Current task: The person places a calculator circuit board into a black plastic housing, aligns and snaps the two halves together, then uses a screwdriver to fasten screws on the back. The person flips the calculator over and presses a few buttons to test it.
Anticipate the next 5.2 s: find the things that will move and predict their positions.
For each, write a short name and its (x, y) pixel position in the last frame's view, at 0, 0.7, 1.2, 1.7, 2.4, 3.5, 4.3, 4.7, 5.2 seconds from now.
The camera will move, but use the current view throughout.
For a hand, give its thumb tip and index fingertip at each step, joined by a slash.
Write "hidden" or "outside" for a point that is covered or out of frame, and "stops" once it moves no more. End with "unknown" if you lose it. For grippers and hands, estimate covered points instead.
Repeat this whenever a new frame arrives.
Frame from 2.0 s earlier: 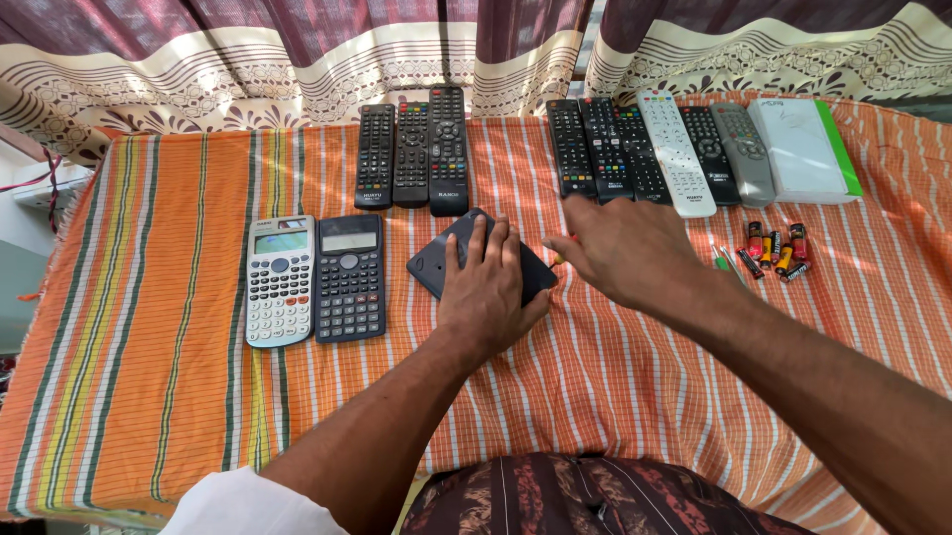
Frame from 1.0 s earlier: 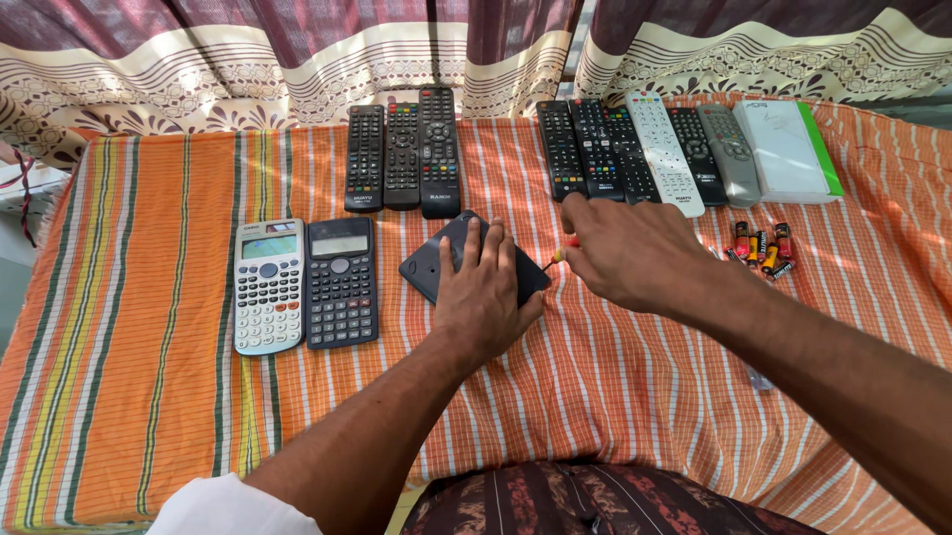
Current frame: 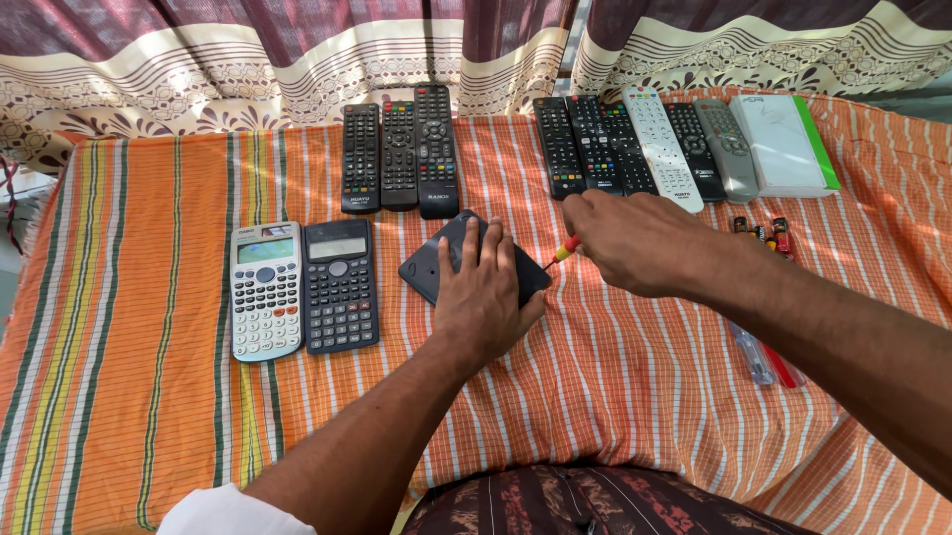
right hand: (589, 238)/(591, 226) (571, 239)/(591, 227) (553, 248)/(593, 234) (556, 239)/(582, 219) (566, 238)/(576, 222) (569, 252)/(588, 238) (567, 254)/(596, 235) (577, 255)/(603, 237) (564, 253)/(610, 256)

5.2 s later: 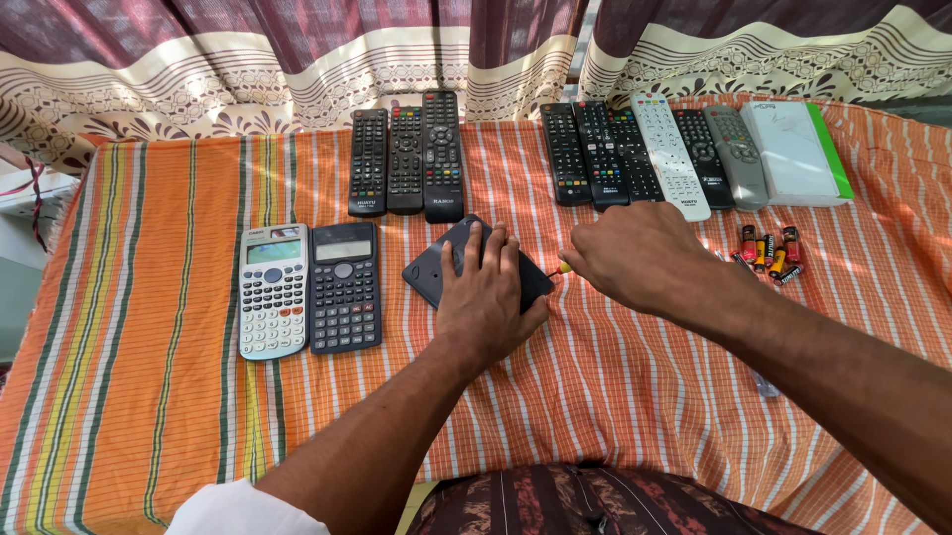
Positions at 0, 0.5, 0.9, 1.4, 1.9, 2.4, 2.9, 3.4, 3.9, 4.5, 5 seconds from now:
red and yellow screwdriver: (568, 266) (568, 259) (559, 263) (550, 261) (542, 259) (551, 266) (567, 266) (598, 291) (583, 320) (568, 355) (568, 355)
left hand: (543, 304)/(507, 241) (543, 303)/(505, 240) (544, 306)/(506, 243) (544, 307)/(506, 242) (544, 309)/(505, 243) (541, 307)/(506, 241) (536, 306)/(503, 238) (486, 282)/(486, 232) (472, 279)/(449, 230) (467, 281)/(447, 231) (463, 279)/(447, 229)
right hand: (564, 261)/(610, 265) (567, 263)/(595, 245) (565, 253)/(598, 240) (561, 268)/(587, 244) (555, 260)/(581, 245) (558, 260)/(586, 243) (574, 251)/(601, 237) (609, 267)/(620, 275) (580, 299)/(600, 294) (535, 320)/(531, 340) (551, 335)/(550, 323)

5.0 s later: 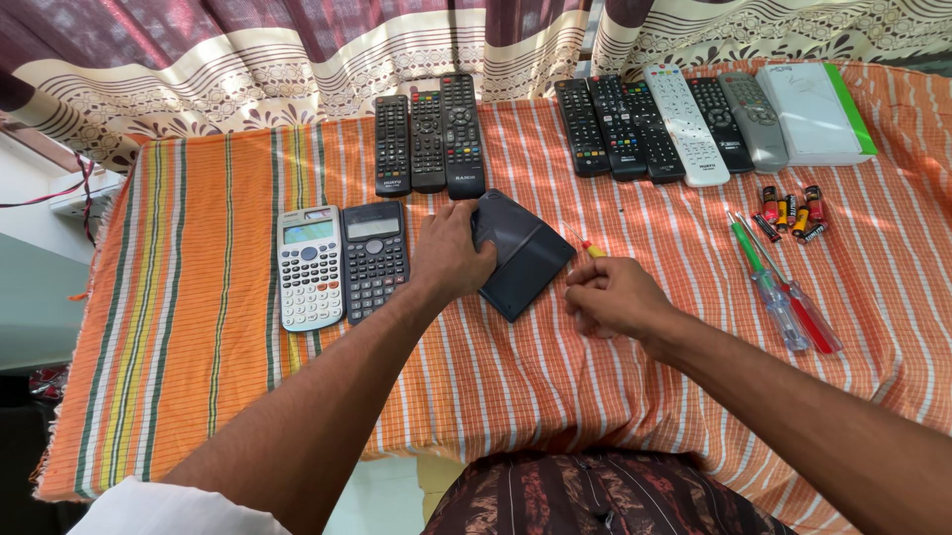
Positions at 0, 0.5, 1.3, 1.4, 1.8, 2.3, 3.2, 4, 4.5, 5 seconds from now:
black plastic desk calculator: (507, 256) (510, 260) (507, 267) (503, 273) (494, 286) (493, 295) (503, 294) stops
tiny metal screw: hidden hidden hidden hidden hidden hidden hidden hidden (626, 211) (576, 224)
left hand: (486, 247)/(469, 201) (487, 240)/(464, 199) (464, 303)/(439, 273) (465, 313)/(434, 293) (456, 321)/(423, 306) (455, 336)/(438, 333) (541, 264)/(529, 239) (542, 265)/(532, 246) (542, 265)/(532, 246) (550, 290)/(529, 242)
right hand: (573, 296)/(573, 286) (562, 286)/(560, 304) (557, 246)/(539, 210) (554, 242)/(530, 210) (557, 259)/(527, 214) (562, 265)/(531, 221) (607, 231)/(606, 225) (626, 215)/(630, 212) (629, 208)/(633, 212) (583, 224)/(581, 223)

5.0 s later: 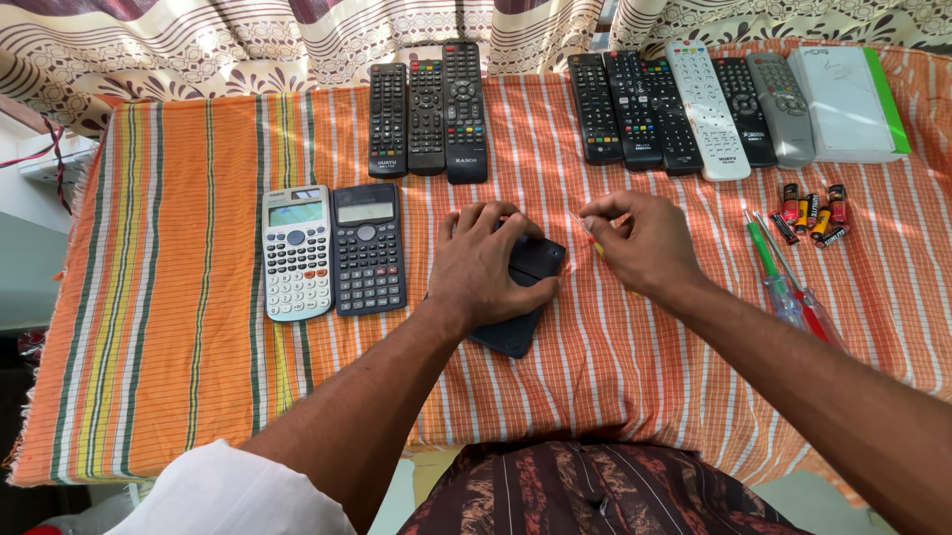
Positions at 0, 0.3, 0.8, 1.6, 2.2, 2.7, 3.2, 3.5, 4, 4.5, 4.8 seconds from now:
red and yellow screwdriver: (601, 251) (601, 251) (601, 251) (601, 251) (601, 251) (601, 251) (601, 251) (603, 251) (598, 226) (597, 243) (596, 241)
tiny metal screw: (582, 220) (567, 246) (560, 255) (559, 257) (557, 258) hidden hidden hidden hidden hidden hidden
right hand: (590, 221)/(587, 219) (571, 245)/(569, 242) (561, 255)/(560, 255) (561, 259)/(564, 251) (564, 263)/(562, 257) (565, 266)/(564, 248) (580, 250)/(583, 236) (594, 257)/(608, 250) (589, 234)/(592, 223) (581, 256)/(593, 236) (582, 255)/(594, 237)

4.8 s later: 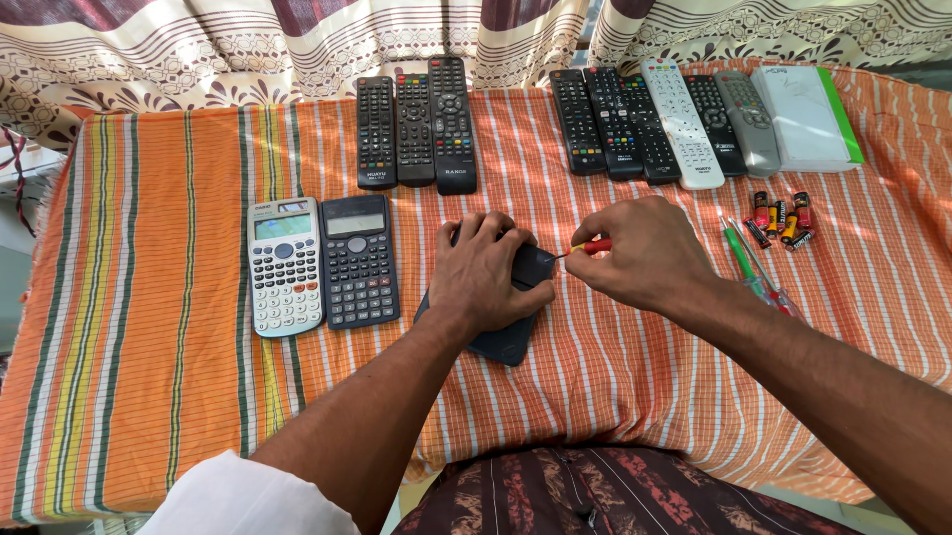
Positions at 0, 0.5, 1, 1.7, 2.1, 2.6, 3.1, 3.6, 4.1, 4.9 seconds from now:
red and yellow screwdriver: (592, 247) (575, 242) (577, 238) (576, 226) (566, 235) (580, 228) (578, 237) (567, 237) (569, 230) (566, 241)
right hand: (574, 262)/(585, 244) (580, 261)/(577, 244) (573, 256)/(590, 224) (569, 234)/(585, 202) (553, 226)/(586, 218) (587, 235)/(594, 213) (576, 238)/(603, 216) (563, 229)/(597, 219) (576, 238)/(583, 211) (563, 223)/(594, 218)

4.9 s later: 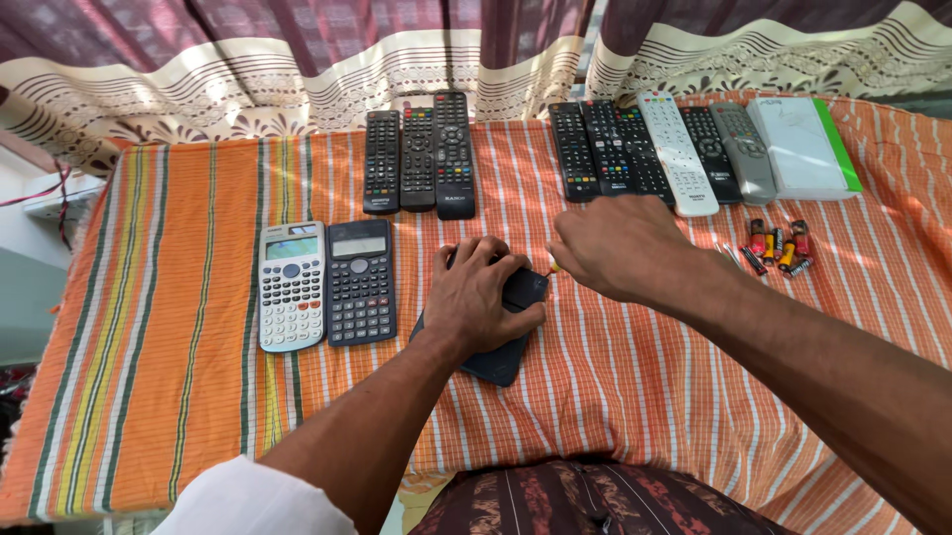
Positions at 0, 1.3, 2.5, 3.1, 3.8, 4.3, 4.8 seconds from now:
right hand: (553, 248)/(584, 243) (571, 271)/(578, 241) (549, 255)/(579, 238) (551, 264)/(582, 243) (561, 252)/(583, 246) (546, 258)/(581, 250) (549, 260)/(578, 244)

